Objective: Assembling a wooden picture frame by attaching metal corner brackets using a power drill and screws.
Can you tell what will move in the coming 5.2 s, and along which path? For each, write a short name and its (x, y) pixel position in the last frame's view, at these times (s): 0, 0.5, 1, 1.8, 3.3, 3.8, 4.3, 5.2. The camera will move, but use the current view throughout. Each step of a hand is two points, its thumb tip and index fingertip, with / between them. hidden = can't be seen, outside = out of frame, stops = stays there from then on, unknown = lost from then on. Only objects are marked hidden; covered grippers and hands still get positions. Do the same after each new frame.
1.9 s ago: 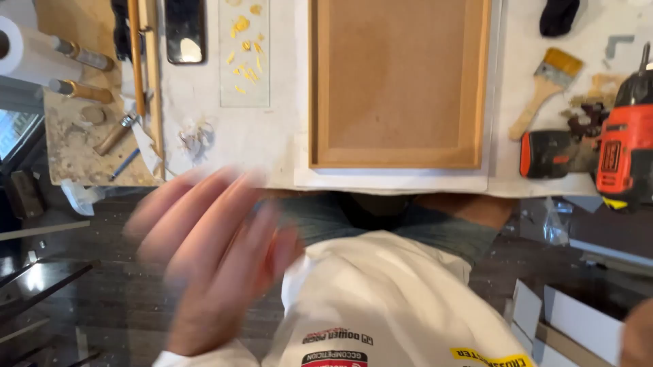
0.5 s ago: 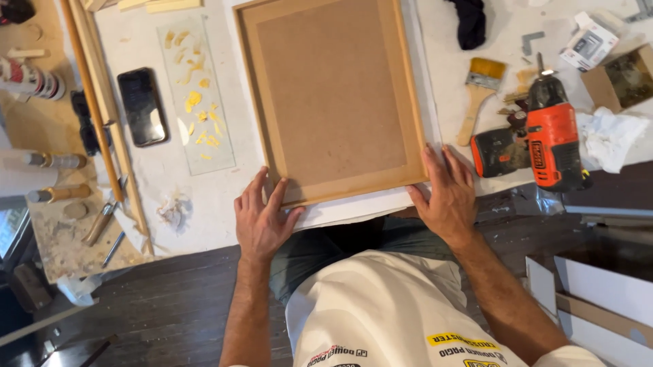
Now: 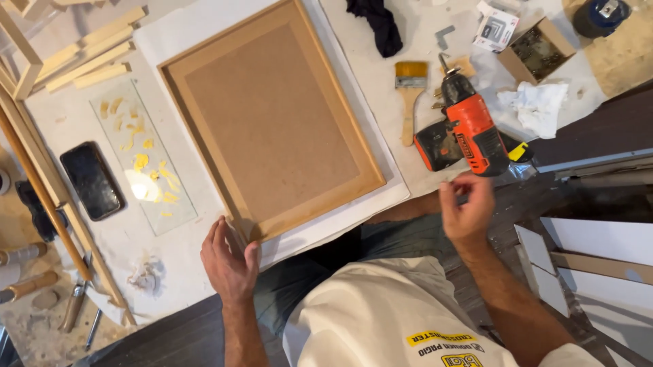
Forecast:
orange and black cordless drill: (469, 131) (443, 51) outside (410, 15) stops
left hand: (259, 247)/(222, 221) (254, 239)/(221, 220) (255, 239)/(224, 222) (250, 238)/(222, 222) (249, 235)/(218, 221) (250, 234)/(220, 220) (248, 236)/(219, 223) (241, 240)/(216, 224)
right hand: (441, 183)/(454, 180) (425, 85)/(429, 63) outside (524, 75)/(532, 55) unknown

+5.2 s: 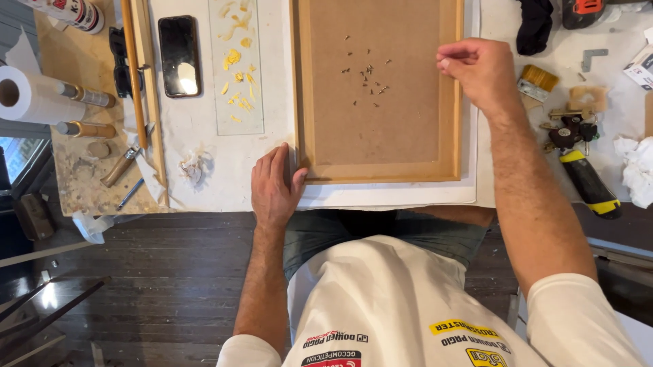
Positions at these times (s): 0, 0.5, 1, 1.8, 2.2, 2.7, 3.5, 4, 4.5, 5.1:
left hand: (305, 171)/(285, 146) (304, 170)/(284, 145) (304, 169)/(285, 145) (304, 169)/(285, 144) (305, 169)/(285, 144) (304, 169)/(284, 144) (287, 145)/(287, 134) (338, 60)/(351, 40) (335, 51)/(336, 55) (345, 79)/(352, 70)
right hand: (439, 65)/(439, 52) (441, 61)/(428, 52) (378, 98)/(384, 95) (372, 100)/(378, 95) (380, 98)/(386, 91) (371, 86)/(376, 80) (468, 110)/(475, 110) (510, 160)/(518, 157) stops

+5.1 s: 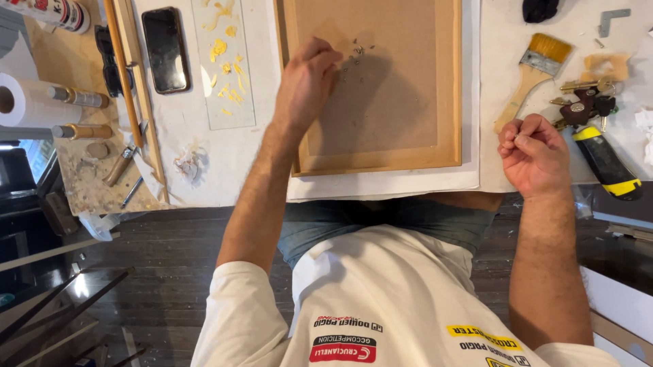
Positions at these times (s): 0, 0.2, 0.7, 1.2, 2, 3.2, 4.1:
left hand: (333, 65)/(340, 55) (336, 80)/(345, 62) (364, 82)/(364, 80) (352, 71)/(350, 62) (309, 80)/(312, 71) (323, 123)/(318, 124) (346, 49)/(353, 51)

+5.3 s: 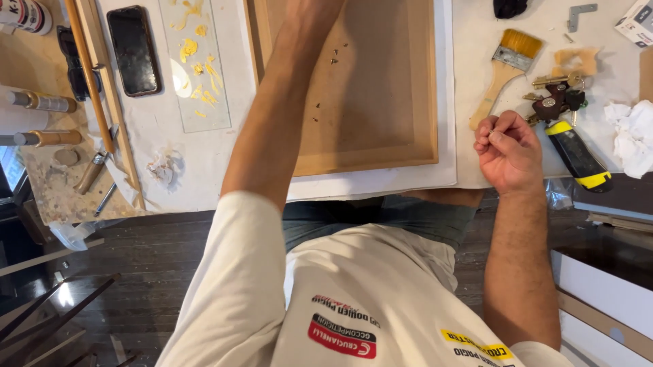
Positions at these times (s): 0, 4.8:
right hand: (490, 136)/(499, 134) outside

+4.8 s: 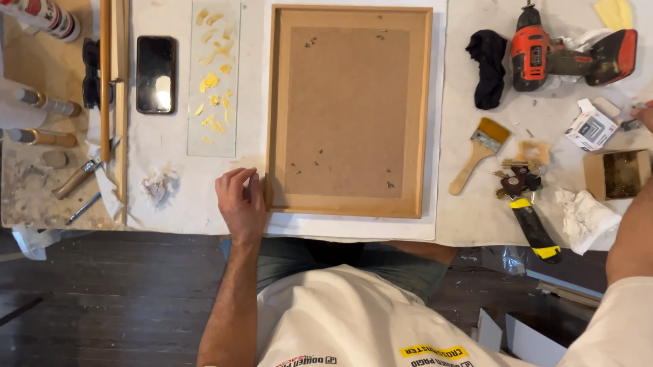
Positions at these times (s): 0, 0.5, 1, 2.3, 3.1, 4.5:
metal L-shaped corner bracket: hidden hidden (338, 122) (338, 122) (344, 119) (291, 236)
metal L-shaped corner bracket: hidden hidden (388, 92) (392, 109) stops
left hand: (254, 176)/(256, 172) (254, 178)/(255, 175) (255, 178)/(256, 175) (258, 176)/(259, 171) (327, 119)/(334, 117) (287, 230)/(292, 226)
right hand: (615, 101)/(633, 100) (480, 70)/(490, 49) (376, 105)/(368, 95) (445, 138)/(448, 137) (463, 190)/(457, 193) (304, 241)/(298, 230)

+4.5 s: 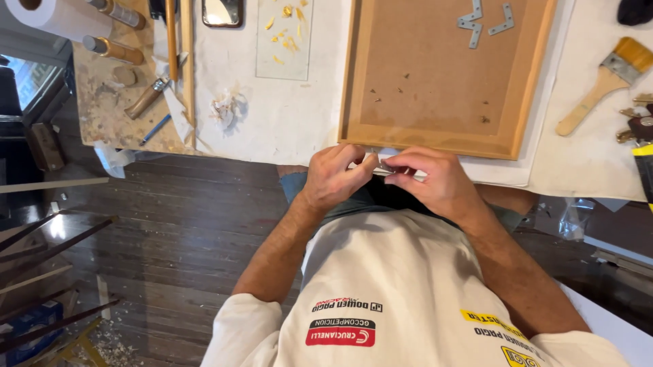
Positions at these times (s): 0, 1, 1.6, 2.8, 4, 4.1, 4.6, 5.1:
metal L-shaped corner bracket: (380, 168) (339, 134) stops
left hand: (371, 163)/(377, 159) (342, 146)/(335, 119) (342, 145)/(335, 130) (342, 143)/(335, 138) stops
right hand: (389, 176)/(384, 163) (351, 142)/(355, 136) stops

